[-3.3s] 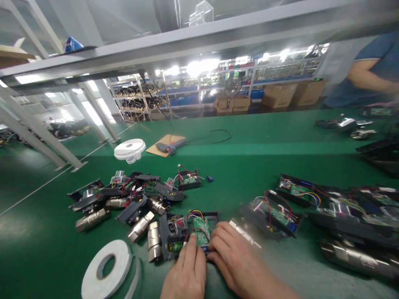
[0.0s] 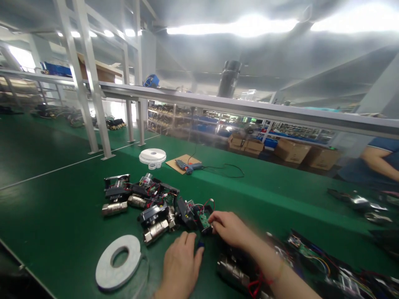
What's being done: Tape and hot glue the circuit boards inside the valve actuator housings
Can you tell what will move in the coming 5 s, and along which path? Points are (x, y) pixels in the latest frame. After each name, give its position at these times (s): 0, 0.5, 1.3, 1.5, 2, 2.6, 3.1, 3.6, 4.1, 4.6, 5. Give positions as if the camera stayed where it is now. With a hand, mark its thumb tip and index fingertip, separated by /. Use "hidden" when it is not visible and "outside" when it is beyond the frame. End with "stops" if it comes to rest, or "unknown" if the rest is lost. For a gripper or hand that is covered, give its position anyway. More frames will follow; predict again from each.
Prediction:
white foam tape roll: (118, 261) (118, 261) (120, 257) (117, 260) (119, 260) (202, 207) (201, 205) (203, 206) (206, 203) (97, 232) (103, 237)
valve actuator with circuit board: (188, 215) (188, 213) (192, 214) (192, 214) (193, 214) (179, 215) (179, 215) (179, 215) (179, 215) (195, 214) (193, 212)
left hand: (194, 244)/(196, 238) (196, 231)/(202, 229) (128, 267)/(128, 249) (123, 272)/(127, 253) (124, 274)/(130, 252) (210, 215)/(212, 206) (205, 215)/(210, 203) (208, 216)/(212, 202) (213, 216)/(212, 197) (105, 237)/(105, 231) (194, 240)/(197, 228)
right hand: (216, 224)/(207, 226) (210, 235)/(200, 225) (214, 222)/(210, 222) (215, 221)/(211, 221) (216, 219)/(213, 219) (219, 219)/(216, 217) (219, 218)/(217, 217) (219, 217)/(216, 217) (218, 210)/(219, 213) (216, 212)/(212, 209) (216, 212)/(211, 209)

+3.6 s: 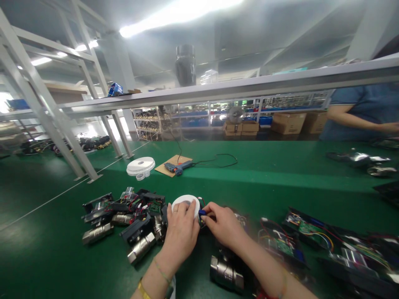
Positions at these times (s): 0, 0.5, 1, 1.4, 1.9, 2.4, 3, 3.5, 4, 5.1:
white foam tape roll: (186, 208) (181, 206) (78, 264) (88, 267) stops
valve actuator with circuit board: (160, 224) (160, 224) (177, 219) (175, 218) (179, 216) (177, 217) (177, 216) (177, 218) (177, 217) (179, 215)
left hand: (191, 218)/(196, 201) (193, 218)/(185, 198) (88, 267)/(89, 260) (176, 250)/(178, 235) (204, 231)/(199, 219) (204, 230)/(199, 213) (204, 230)/(206, 220) (205, 230)/(206, 225) (204, 227)/(206, 226) (178, 221)/(172, 204)
right hand: (204, 216)/(201, 216) (203, 209)/(203, 211) (202, 211)/(198, 208) (203, 210)/(196, 209) (209, 211)/(201, 213) (209, 217)/(204, 221) (209, 218)/(210, 223) (210, 222)/(207, 224) (213, 218)/(209, 216) (202, 224)/(203, 220)

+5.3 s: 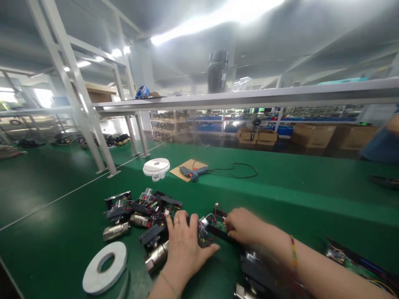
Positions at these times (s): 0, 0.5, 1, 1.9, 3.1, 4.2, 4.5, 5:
white foam tape roll: (105, 267) (105, 267) (105, 267) (105, 267) (105, 267) (105, 267) (105, 267) (109, 257)
valve actuator with circuit board: (204, 231) (221, 252) (215, 267) stops
valve actuator with circuit board: (155, 239) (155, 239) (158, 232) (164, 247) (165, 238) (160, 240) (157, 238) (154, 241)
left hand: (217, 244)/(196, 222) (216, 259)/(195, 229) (159, 232)/(158, 224) unknown
right hand: (232, 234)/(230, 234) (237, 226)/(239, 231) (171, 208)/(172, 200) (197, 237)/(201, 232) (198, 237)/(202, 234) (194, 228)/(200, 227) (188, 241)/(179, 234) (184, 237)/(181, 241)

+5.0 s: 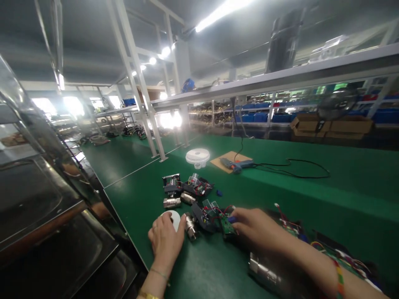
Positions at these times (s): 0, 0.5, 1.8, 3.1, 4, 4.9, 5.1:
white foam tape roll: (170, 221) (165, 224) (219, 209) (217, 209) (156, 219) stops
valve actuator with circuit board: (207, 218) (207, 218) (196, 220) (196, 220) (209, 218) (205, 211) (205, 211)
left hand: (181, 216)/(172, 215) (170, 236)/(169, 223) (228, 217)/(224, 209) (230, 216)/(224, 205) (180, 223)/(173, 211) (217, 217)/(222, 198) (222, 227)/(227, 212)
right hand: (235, 223)/(232, 226) (237, 221)/(233, 223) (242, 221)/(238, 219) (240, 214)/(242, 220) (239, 217)/(236, 218) (235, 220)/(231, 221) (237, 224)/(235, 225)

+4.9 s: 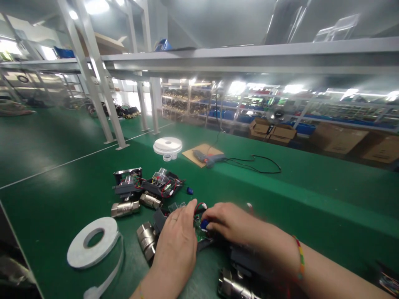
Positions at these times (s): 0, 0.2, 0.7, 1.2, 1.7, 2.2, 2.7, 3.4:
valve actuator with circuit board: (171, 223) (171, 222) (174, 223) (173, 222) (172, 222) (172, 222) (175, 224) (181, 225)
left hand: (187, 228)/(195, 204) (191, 242)/(200, 222) (195, 242)/(196, 230) (194, 242)/(196, 231) (202, 244)/(197, 231) (199, 241)/(197, 241) (200, 240)/(196, 243) (172, 237)/(169, 209)
right hand: (208, 227)/(203, 228) (209, 232)/(206, 233) (206, 244)/(203, 239) (203, 239)/(199, 242) (206, 244)/(203, 240) (206, 244)/(201, 241) (212, 243)/(212, 241) (209, 215)/(213, 212)

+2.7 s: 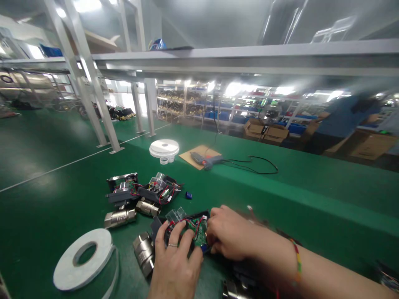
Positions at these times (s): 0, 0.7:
left hand: (202, 249)/(198, 252) (172, 247)/(168, 216)
right hand: (214, 252)/(214, 249) (210, 221)/(214, 218)

